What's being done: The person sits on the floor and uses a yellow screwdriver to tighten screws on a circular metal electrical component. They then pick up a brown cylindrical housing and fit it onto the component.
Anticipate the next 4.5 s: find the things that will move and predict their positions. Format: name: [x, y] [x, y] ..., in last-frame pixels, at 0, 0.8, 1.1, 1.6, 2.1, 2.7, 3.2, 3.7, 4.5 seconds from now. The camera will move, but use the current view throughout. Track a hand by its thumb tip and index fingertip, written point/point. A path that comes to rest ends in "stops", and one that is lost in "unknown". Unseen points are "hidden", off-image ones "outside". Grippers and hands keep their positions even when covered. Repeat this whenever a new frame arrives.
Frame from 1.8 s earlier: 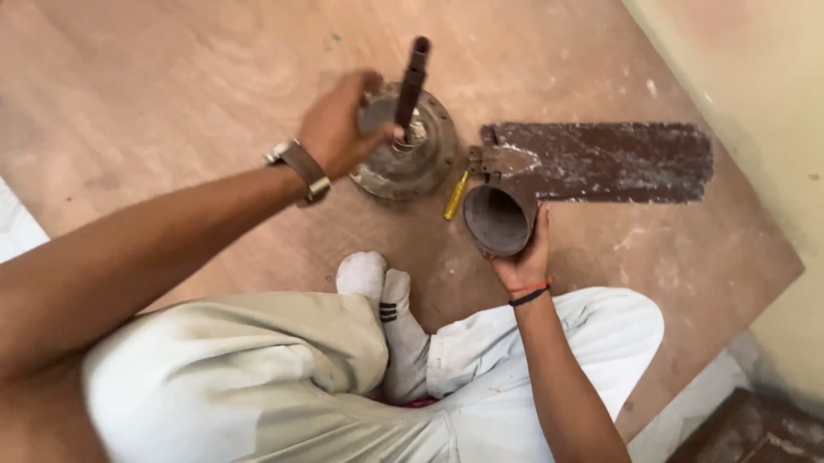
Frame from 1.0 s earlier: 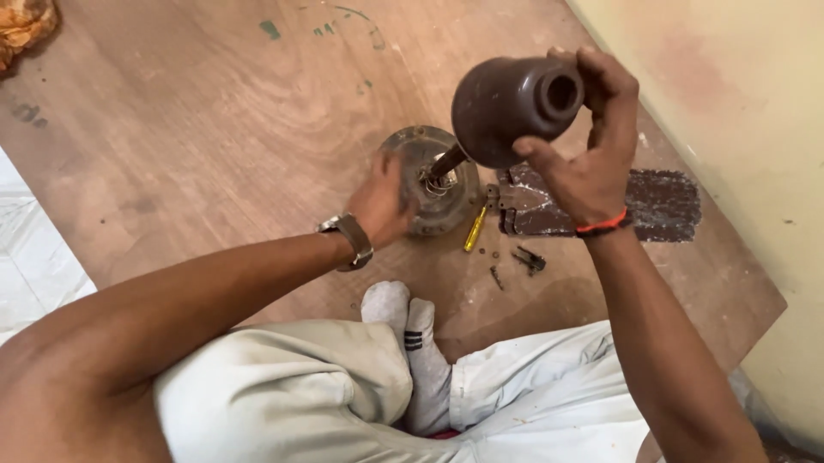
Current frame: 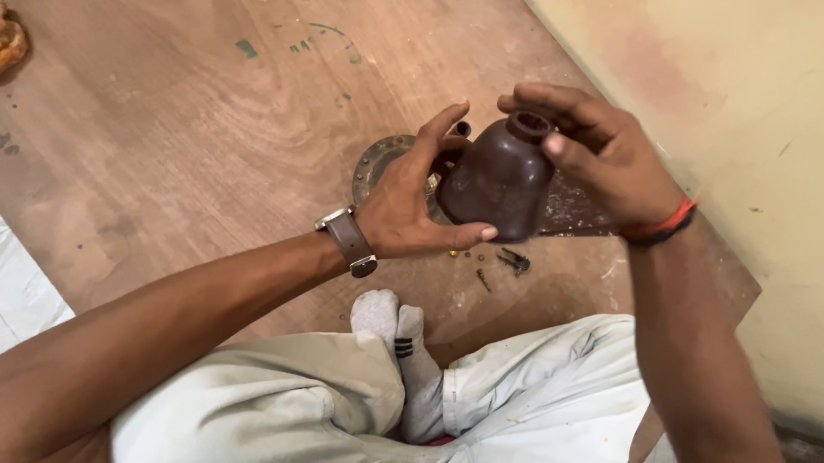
brown bell-shaped fan housing: [500, 180] [484, 136] [478, 128] [466, 146] [460, 151] [457, 145] [459, 149] [459, 143] [464, 141]
left hand: [484, 235]/[460, 101] [401, 251]/[398, 235] [401, 227]/[398, 210] [407, 220]/[405, 202] [407, 226]/[404, 209] [406, 232]/[399, 218] [404, 235]/[398, 220] [404, 240]/[399, 221] [395, 266]/[391, 243]
right hand: [547, 148]/[532, 90] [499, 129]/[544, 89] [488, 142]/[530, 112] [470, 137]/[505, 105] [461, 147]/[498, 115] [465, 144]/[501, 114] [458, 146]/[498, 111] [461, 141]/[504, 108] [469, 129]/[487, 115]

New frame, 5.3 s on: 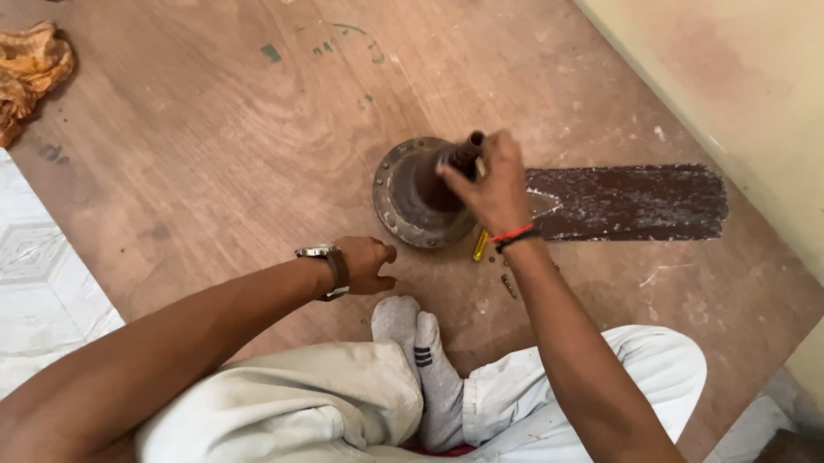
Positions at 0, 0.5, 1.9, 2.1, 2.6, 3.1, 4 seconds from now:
right hand: [443, 170]/[464, 151] [446, 178]/[469, 154] [435, 179]/[455, 148] [438, 182]/[454, 150] [442, 173]/[463, 141] [443, 169]/[464, 131] [429, 198]/[440, 159]

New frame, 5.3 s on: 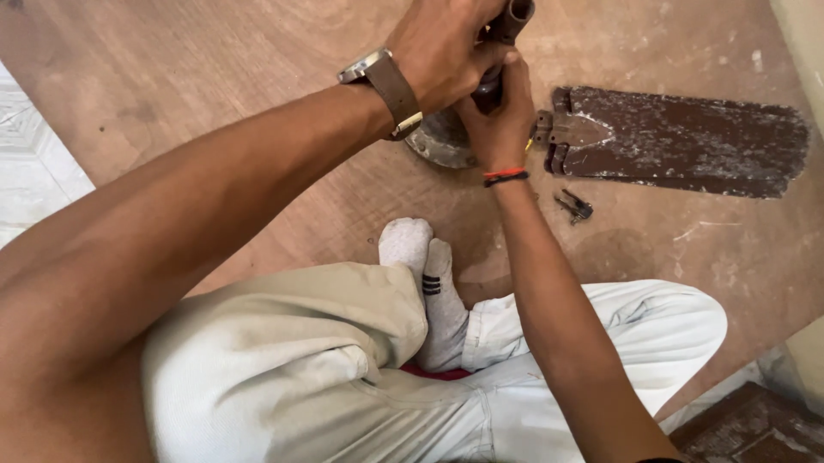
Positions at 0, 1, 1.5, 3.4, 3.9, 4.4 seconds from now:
brown bell-shaped fan housing: [482, 87] [466, 100] [465, 95] [474, 89] stops
round metal fan motor with rod: [453, 116] [451, 114] [449, 114] [466, 112] [473, 113] hidden
right hand: [458, 88]/[497, 46] [473, 76]/[486, 42] [454, 90]/[486, 48] [468, 170]/[509, 126] [565, 228]/[574, 217] [580, 230]/[579, 223]

